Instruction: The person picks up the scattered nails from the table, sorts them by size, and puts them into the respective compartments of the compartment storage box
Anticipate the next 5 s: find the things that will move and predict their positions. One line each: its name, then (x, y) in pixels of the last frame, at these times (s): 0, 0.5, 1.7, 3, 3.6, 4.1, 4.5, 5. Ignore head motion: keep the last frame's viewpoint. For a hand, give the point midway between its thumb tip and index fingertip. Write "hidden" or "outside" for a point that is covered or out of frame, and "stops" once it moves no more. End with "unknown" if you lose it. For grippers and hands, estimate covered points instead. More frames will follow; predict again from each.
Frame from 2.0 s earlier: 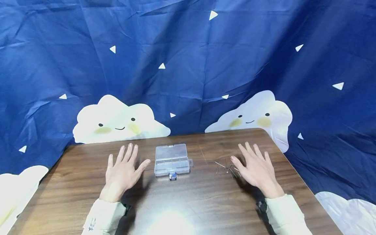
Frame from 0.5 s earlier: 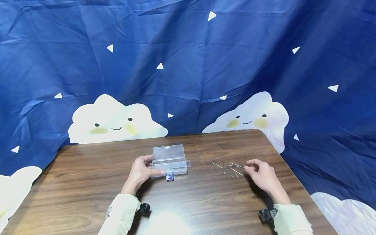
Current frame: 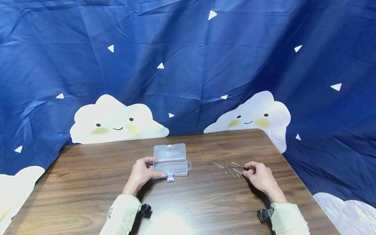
long silver nail: (239, 172) (238, 172) (233, 166) (197, 165) (184, 165) (177, 167) (176, 171) (178, 172)
right hand: (248, 169) (246, 173) (241, 166) (207, 164) (194, 164) (187, 165) stops

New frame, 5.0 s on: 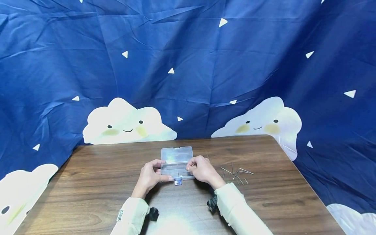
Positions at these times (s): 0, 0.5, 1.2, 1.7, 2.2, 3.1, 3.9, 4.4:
long silver nail: (246, 170) (246, 170) (246, 170) (246, 170) (246, 170) (246, 171) (243, 163) (234, 164)
right hand: (192, 168) (198, 169) (222, 169) (243, 170) (253, 172) (256, 174) (253, 166) (243, 164)

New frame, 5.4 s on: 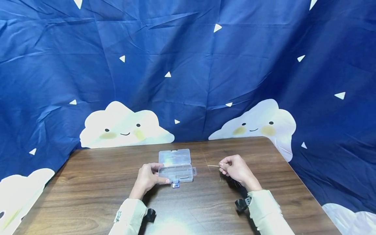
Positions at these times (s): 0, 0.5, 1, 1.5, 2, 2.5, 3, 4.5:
long silver nail: (214, 166) (205, 167) (197, 168) (189, 169) (184, 172) (181, 174) stops
right hand: (224, 165) (215, 166) (207, 167) (199, 168) (193, 169) (190, 170) (191, 169) (215, 171)

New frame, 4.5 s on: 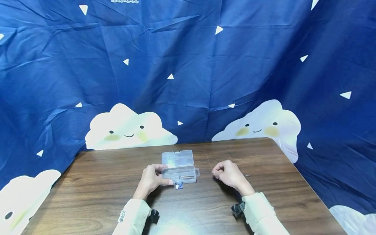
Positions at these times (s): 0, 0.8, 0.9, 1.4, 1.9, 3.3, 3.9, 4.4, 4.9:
long silver nail: (236, 178) (236, 178) (236, 178) (236, 178) (237, 178) (228, 168) (219, 167) (210, 168) (200, 169)
right hand: (218, 172) (235, 171) (237, 171) (243, 174) (243, 174) (238, 166) (228, 167) (219, 167) (209, 168)

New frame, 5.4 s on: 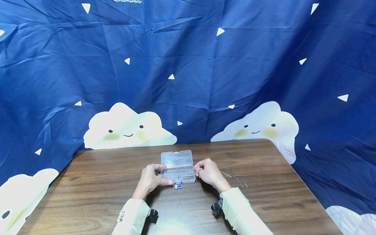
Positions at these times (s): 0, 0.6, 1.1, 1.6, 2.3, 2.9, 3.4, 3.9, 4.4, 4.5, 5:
long silver nail: (190, 170) (185, 176) stops
right hand: (200, 170) (194, 173) (193, 172) (198, 172) (210, 173) (225, 174) (228, 175) stops

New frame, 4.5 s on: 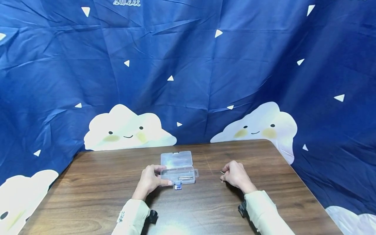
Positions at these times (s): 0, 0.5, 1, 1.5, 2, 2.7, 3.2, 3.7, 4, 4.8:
thin silver nail: (223, 179) (224, 179) (222, 177) (217, 172) (207, 170) (197, 170) (187, 169) (177, 170) stops
right hand: (226, 174) (228, 174) (229, 172) (225, 171) (217, 170) (206, 169) (197, 169) (186, 170) stops

